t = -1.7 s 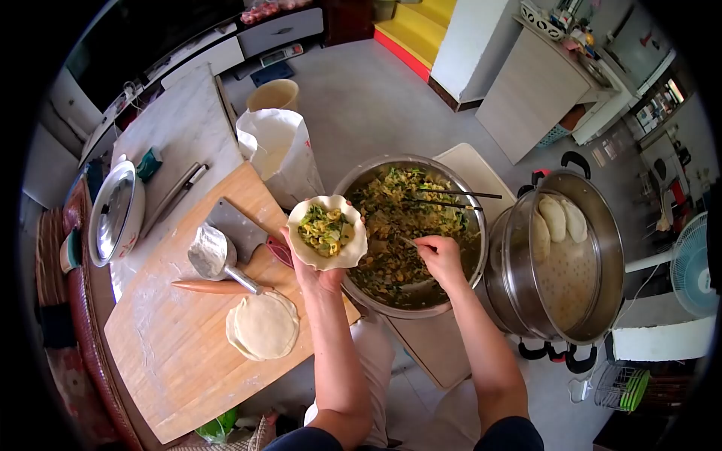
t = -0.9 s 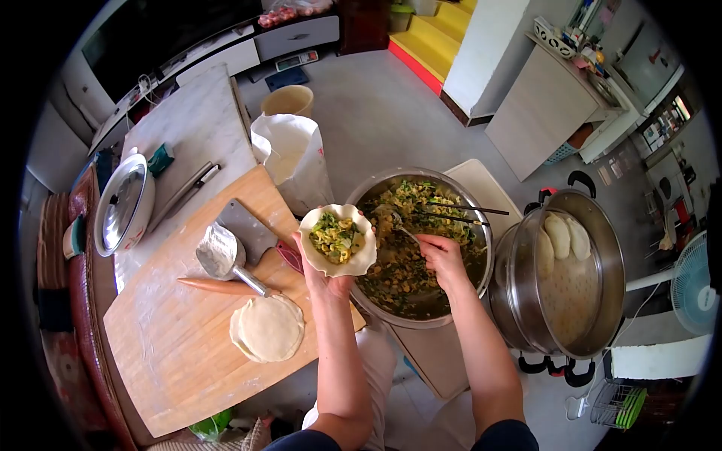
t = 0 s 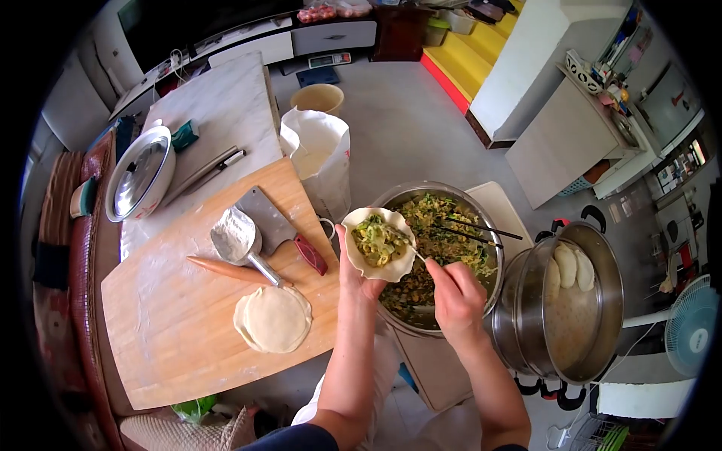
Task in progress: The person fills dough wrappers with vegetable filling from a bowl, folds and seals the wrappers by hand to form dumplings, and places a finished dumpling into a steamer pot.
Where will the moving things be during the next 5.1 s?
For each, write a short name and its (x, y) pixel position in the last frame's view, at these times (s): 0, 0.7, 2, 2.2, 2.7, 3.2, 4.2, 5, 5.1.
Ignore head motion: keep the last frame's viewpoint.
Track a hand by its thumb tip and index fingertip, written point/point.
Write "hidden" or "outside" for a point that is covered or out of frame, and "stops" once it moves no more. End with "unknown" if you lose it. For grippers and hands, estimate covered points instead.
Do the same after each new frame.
dough wrapper with vegetable filling (dumpling): (379, 244) (378, 242) (438, 269) (437, 267) stops
metal spoon: (410, 247) (409, 249) hidden hidden hidden hidden (456, 313) stops
left hand: (335, 225)/(372, 209) (336, 224)/(373, 209) (407, 240)/(450, 242) (415, 239)/(448, 241) (412, 237)/(447, 241) (408, 237)/(444, 242) stops
right hand: (439, 281)/(432, 262) (440, 280)/(433, 264) (459, 279)/(467, 276) (457, 272)/(466, 268) (449, 276)/(455, 267) (442, 284)/(448, 273) (457, 271)/(464, 268) (455, 270)/(458, 264) (455, 270)/(458, 262)

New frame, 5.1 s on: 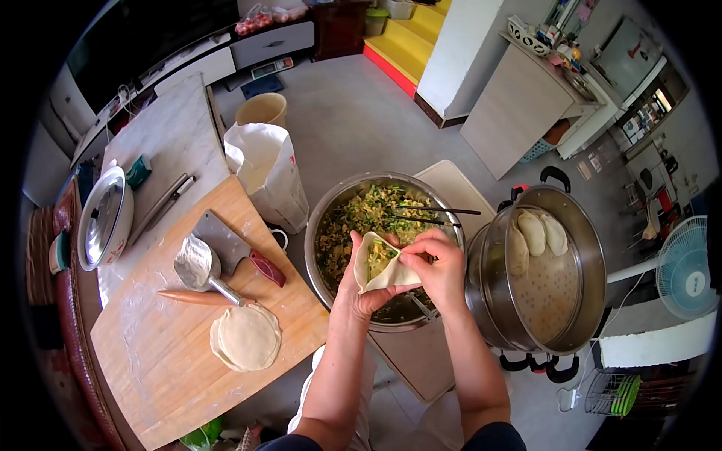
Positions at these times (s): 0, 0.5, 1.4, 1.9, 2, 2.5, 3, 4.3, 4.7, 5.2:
dough wrapper with vegetable filling (dumpling): (381, 265) (379, 264) (376, 264) (371, 261) (372, 262) (367, 260) (364, 260) (361, 261) stops
left hand: (349, 232)/(391, 239) (344, 233)/(386, 238) (342, 232)/(378, 241) (331, 231)/(368, 234) (331, 230)/(367, 234) (327, 229)/(363, 234) (322, 229)/(360, 234) stops
right hand: (404, 260)/(407, 251) (401, 261)/(402, 250) (410, 260)/(415, 222) (402, 285)/(408, 265) (400, 281)/(405, 267) (411, 241)/(408, 235) (416, 229)/(413, 220) (404, 243)/(403, 237) (398, 239)/(396, 232) (394, 242)/(393, 238)

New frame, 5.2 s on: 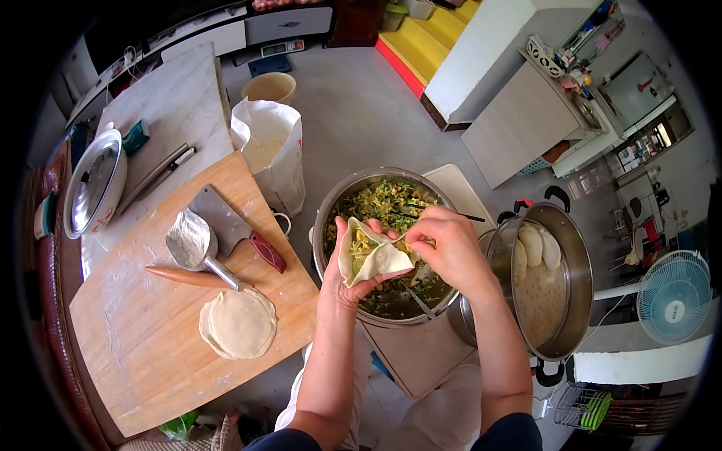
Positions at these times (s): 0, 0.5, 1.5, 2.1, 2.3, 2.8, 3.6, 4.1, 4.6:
dough wrapper with vegetable filling (dumpling): (373, 254) (374, 254) (395, 256) (399, 258) (412, 257) (416, 261) (407, 255) stops
left hand: (336, 217)/(376, 226) (336, 217)/(376, 226) (355, 222)/(394, 234) (356, 219)/(387, 210) (367, 218)/(418, 218) (435, 305)/(429, 223) (413, 279)/(406, 221) stops
right hand: (415, 241)/(414, 236) (415, 249)/(415, 233) (386, 286)/(404, 220) (388, 280)/(397, 239) (414, 275)/(417, 237) (422, 280)/(425, 240) (430, 285)/(457, 255) (448, 278)/(465, 259) (446, 272)/(457, 255)

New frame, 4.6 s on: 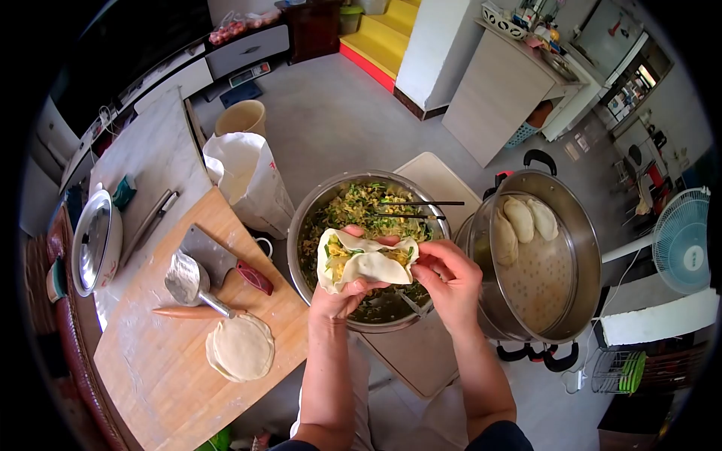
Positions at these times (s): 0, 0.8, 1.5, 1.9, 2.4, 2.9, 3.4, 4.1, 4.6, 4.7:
left hand: (366, 284)/(357, 222) (360, 275)/(355, 223) (364, 275)/(362, 225) (362, 279)/(361, 226) (365, 275)/(359, 224) (369, 279)/(366, 226) (377, 278)/(370, 228) (378, 278)/(374, 231) (388, 275)/(380, 231) (391, 274)/(381, 230)

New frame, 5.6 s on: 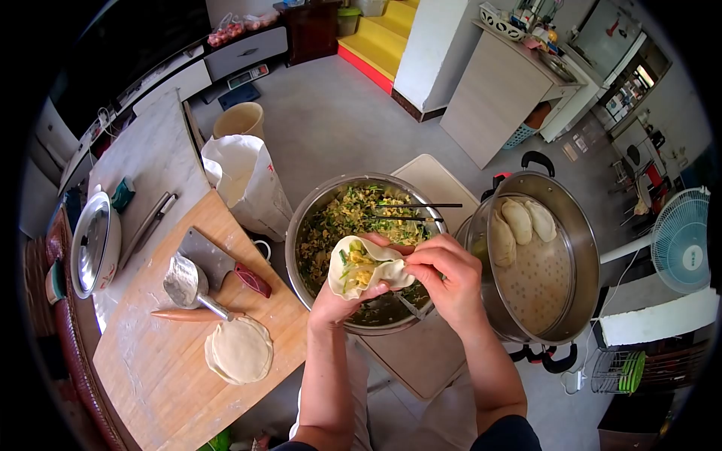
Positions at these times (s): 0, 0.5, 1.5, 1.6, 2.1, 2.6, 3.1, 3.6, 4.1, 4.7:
dough wrapper with vegetable filling (dumpling): (369, 267) (370, 267) (372, 266) (373, 266) (373, 267) (393, 270) (416, 274) (423, 274) (427, 270) (434, 267)
left hand: (392, 289)/(383, 241) (402, 286)/(390, 242) (392, 280)/(385, 243) (396, 284)/(386, 244) (393, 276)/(387, 246) (401, 276)/(396, 252) (410, 319)/(401, 242) (402, 282)/(403, 264) (402, 267)/(399, 260) (410, 279)/(406, 256)
right hand: (409, 268)/(413, 257) (411, 264)/(416, 252) (404, 269)/(406, 257) (405, 268)/(407, 256) (403, 267)/(405, 253) (403, 306)/(401, 241) (434, 298)/(415, 248) (438, 295)/(419, 249) (432, 292)/(422, 247) (440, 285)/(430, 244)

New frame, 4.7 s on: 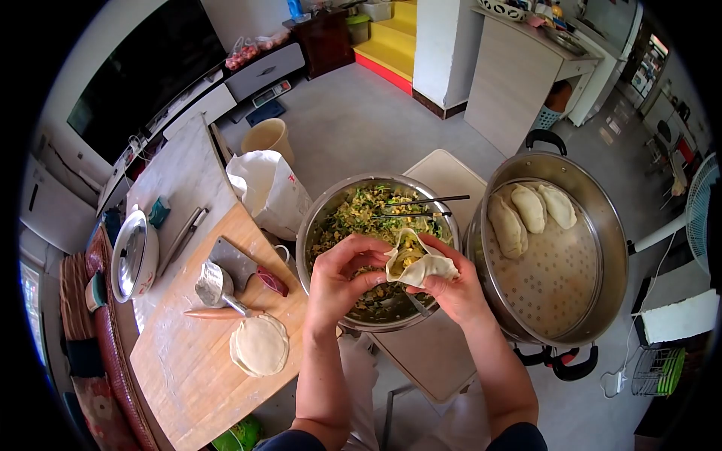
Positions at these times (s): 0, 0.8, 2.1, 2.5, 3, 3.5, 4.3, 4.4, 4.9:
left hand: (389, 272)/(385, 250) (386, 267)/(386, 243) (397, 273)/(390, 261) (394, 272)/(392, 255) (397, 271)/(395, 253) (397, 263)/(394, 249) (401, 265)/(395, 254) (400, 265)/(396, 252) (414, 275)/(405, 247)
right hand: (426, 279)/(420, 237) (415, 289)/(417, 245) (420, 284)/(414, 244) (417, 289)/(418, 248) (418, 285)/(416, 245) (421, 282)/(414, 245) (419, 281)/(417, 245) (418, 281)/(416, 245) (423, 277)/(419, 242)

